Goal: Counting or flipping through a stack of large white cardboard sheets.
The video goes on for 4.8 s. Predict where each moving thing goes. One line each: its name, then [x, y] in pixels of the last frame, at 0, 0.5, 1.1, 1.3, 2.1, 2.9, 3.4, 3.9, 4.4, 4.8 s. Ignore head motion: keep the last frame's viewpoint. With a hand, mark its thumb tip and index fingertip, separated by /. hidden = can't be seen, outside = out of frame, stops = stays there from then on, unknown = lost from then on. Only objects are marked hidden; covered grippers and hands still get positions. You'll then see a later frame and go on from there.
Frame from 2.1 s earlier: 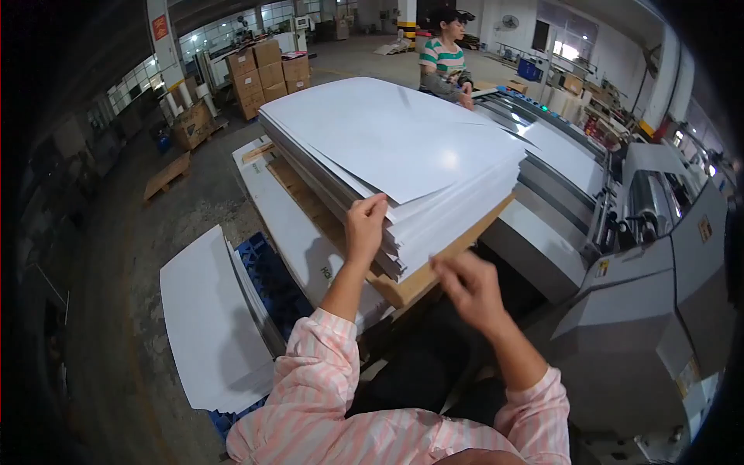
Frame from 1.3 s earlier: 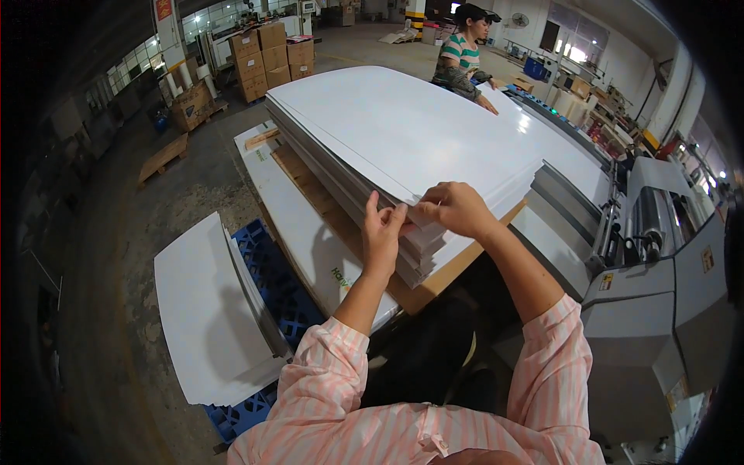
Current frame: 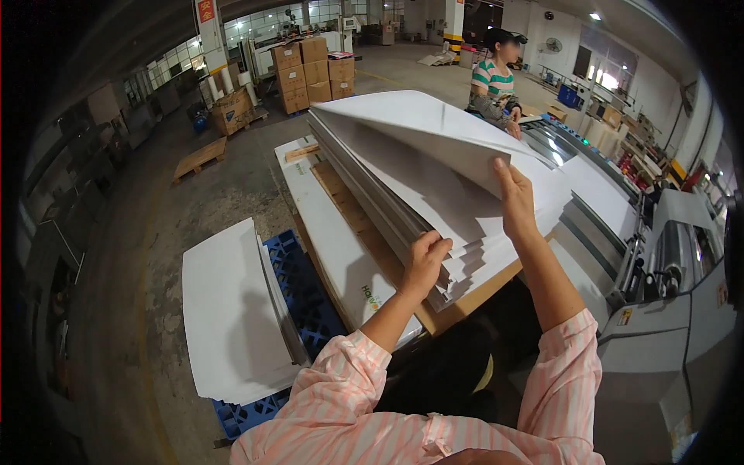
bunch of large white cardboard sheets: [428, 130] [429, 150] [430, 154] [435, 154] [436, 145] [432, 151] [436, 157] [437, 153] [432, 152] [432, 139]
left hand: [450, 242]/[446, 254] [448, 234]/[446, 222] [436, 230]/[429, 218] [438, 228]/[430, 220] [449, 240]/[451, 248] [436, 231]/[418, 216] [436, 227]/[434, 222] [433, 222]/[421, 215] [447, 235]/[447, 244] [450, 241]/[449, 222]
right hand: [500, 161]/[485, 172] [462, 224]/[459, 212] [458, 230]/[458, 229] [456, 233]/[463, 237] [476, 195]/[472, 183] [468, 222]/[460, 212] [458, 233]/[464, 236] [466, 220]/[466, 210] [465, 221]/[460, 211] [486, 180]/[471, 191]

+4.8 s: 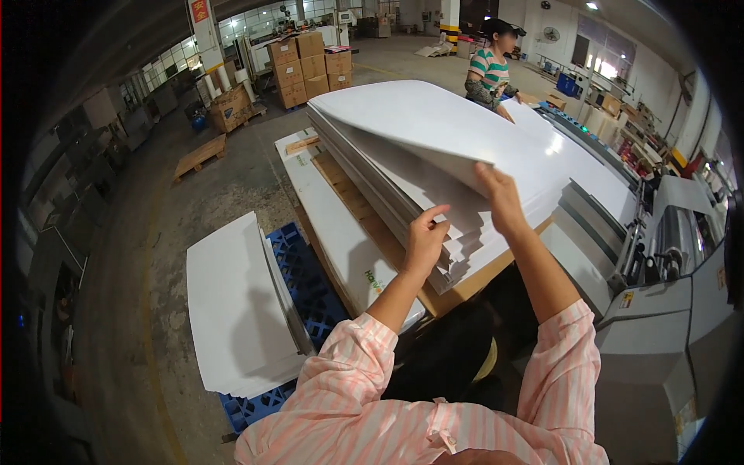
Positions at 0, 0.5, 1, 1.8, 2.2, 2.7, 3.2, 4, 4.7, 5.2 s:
bunch of large white cardboard sheets: [428, 126] [429, 141] [429, 139] [423, 142] [428, 141] [431, 139] [424, 138] [425, 138] [418, 139] [430, 141]
left hand: [449, 224]/[447, 206] [431, 213]/[420, 205] [434, 204]/[427, 205] [431, 213]/[425, 204] [431, 211]/[425, 204] [431, 210]/[420, 200] [440, 208]/[446, 219] [445, 212]/[452, 213] [433, 215]/[434, 204] [436, 212]/[432, 206]
right hand: [482, 163]/[468, 175] [465, 219]/[453, 204] [456, 212]/[457, 198] [456, 219]/[456, 212] [466, 220]/[451, 206] [458, 214]/[459, 201] [465, 212]/[462, 198] [460, 212]/[459, 199] [467, 223]/[453, 208] [459, 217]/[461, 215]

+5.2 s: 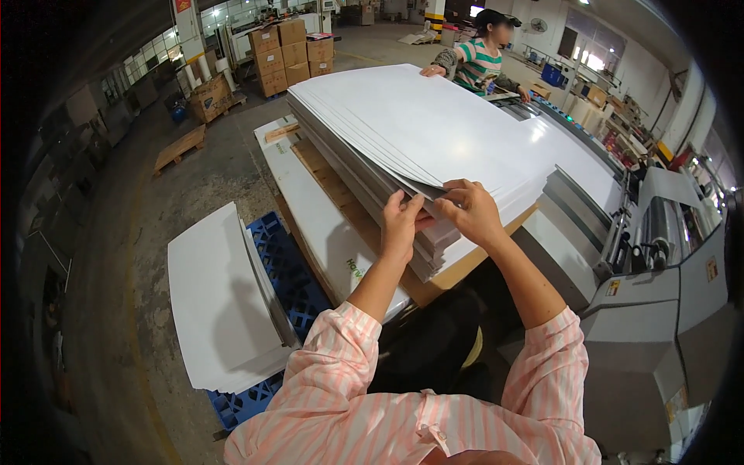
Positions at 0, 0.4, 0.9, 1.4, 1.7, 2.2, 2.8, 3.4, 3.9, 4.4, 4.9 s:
bunch of large white cardboard sheets: [413, 124] [410, 122] [413, 115] [411, 109] [407, 124] [415, 123] [415, 120] [410, 117] [408, 124] [414, 110] [413, 127]
left hand: [419, 198]/[414, 192] [419, 197]/[404, 188] [431, 206]/[433, 217] [430, 206]/[432, 193] [419, 203]/[423, 193] [421, 201]/[424, 191] [415, 200]/[399, 188] [428, 206]/[432, 212] [426, 203]/[432, 202] [429, 209]/[429, 197] [416, 201]/[400, 190]
right hand: [442, 202]/[444, 201] [452, 192]/[453, 182] [458, 176]/[457, 175] [456, 169]/[453, 168] [450, 201]/[443, 190] [458, 211]/[448, 198] [453, 186]/[457, 174] [452, 179]/[447, 170] [453, 211]/[440, 193] [463, 158]/[459, 158] [456, 209]/[436, 189]

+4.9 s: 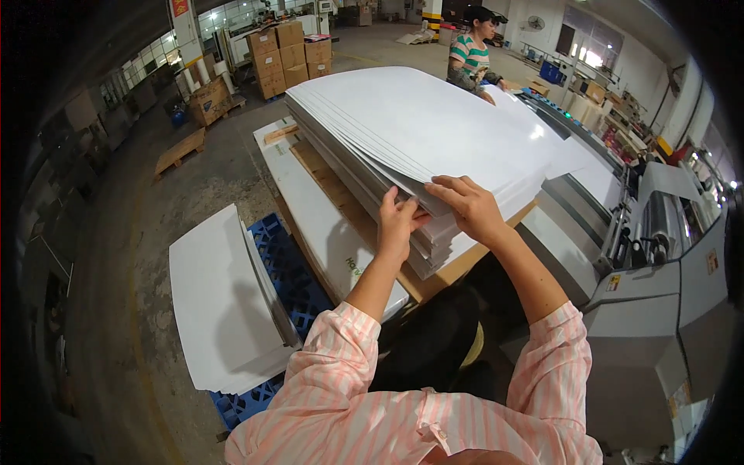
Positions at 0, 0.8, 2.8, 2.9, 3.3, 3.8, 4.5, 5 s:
bunch of large white cardboard sheets: [410, 126] [406, 120] [424, 112] [424, 113] [416, 125] stops
left hand: [415, 198]/[399, 188] [417, 199]/[405, 186] [431, 238]/[429, 217] [430, 240]/[428, 218] [432, 230]/[423, 209] [402, 197]/[408, 191] [415, 196]/[403, 194] [420, 203]/[425, 204]
right hand: [455, 206]/[434, 186] [450, 178]/[447, 174] [457, 166]/[452, 167] [458, 165]/[453, 166] [453, 205]/[442, 189] [439, 201]/[442, 193] [446, 187]/[445, 175] [450, 203]/[443, 193]

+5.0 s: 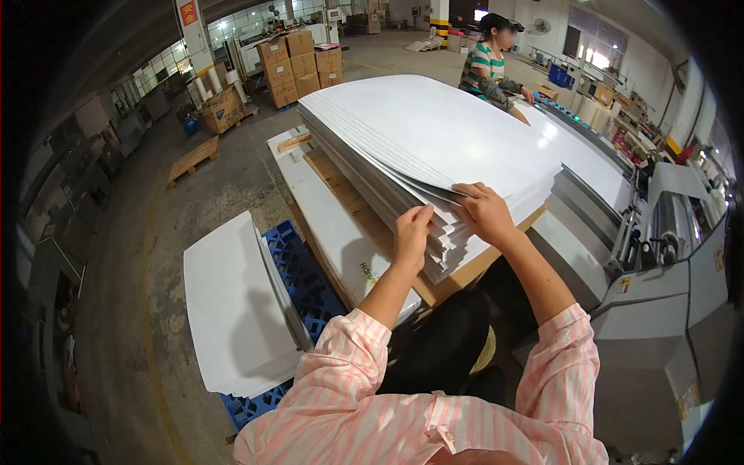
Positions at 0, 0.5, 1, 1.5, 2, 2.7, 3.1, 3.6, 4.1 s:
bunch of large white cardboard sheets: [421, 131] [422, 133] [418, 129] [422, 130] [448, 125] [423, 136] [424, 137] [426, 138] [477, 149]
left hand: [431, 208]/[436, 209] [430, 201]/[435, 201] [438, 210]/[444, 221] [446, 221]/[442, 230] [439, 210]/[442, 205] [435, 211]/[436, 219] [440, 210]/[440, 220] [437, 211]/[435, 216] [418, 200]/[420, 200]
right hand: [460, 207]/[454, 198] [457, 205]/[455, 199] [462, 206]/[461, 190] [460, 204]/[462, 200] [459, 178]/[462, 188] [472, 208]/[466, 206] [447, 190]/[449, 193] [451, 189]/[454, 191] [470, 236]/[479, 219]

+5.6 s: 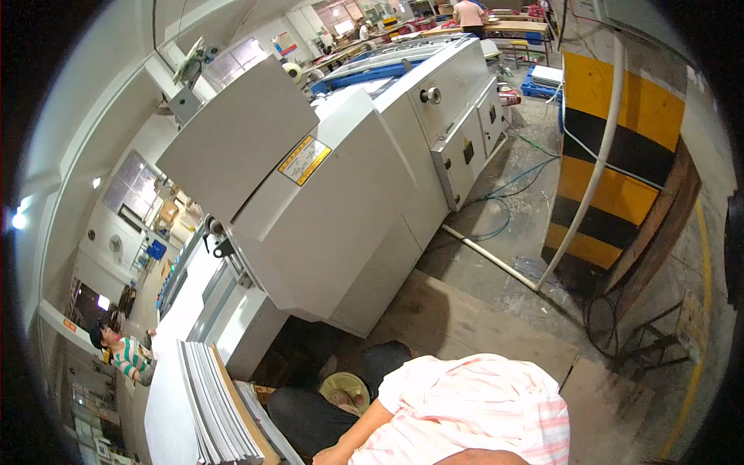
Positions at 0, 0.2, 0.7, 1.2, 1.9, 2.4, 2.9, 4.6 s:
left hand: [189, 462]/[193, 463] [180, 457]/[184, 458] [193, 460]/[196, 461] outside outside outside stops

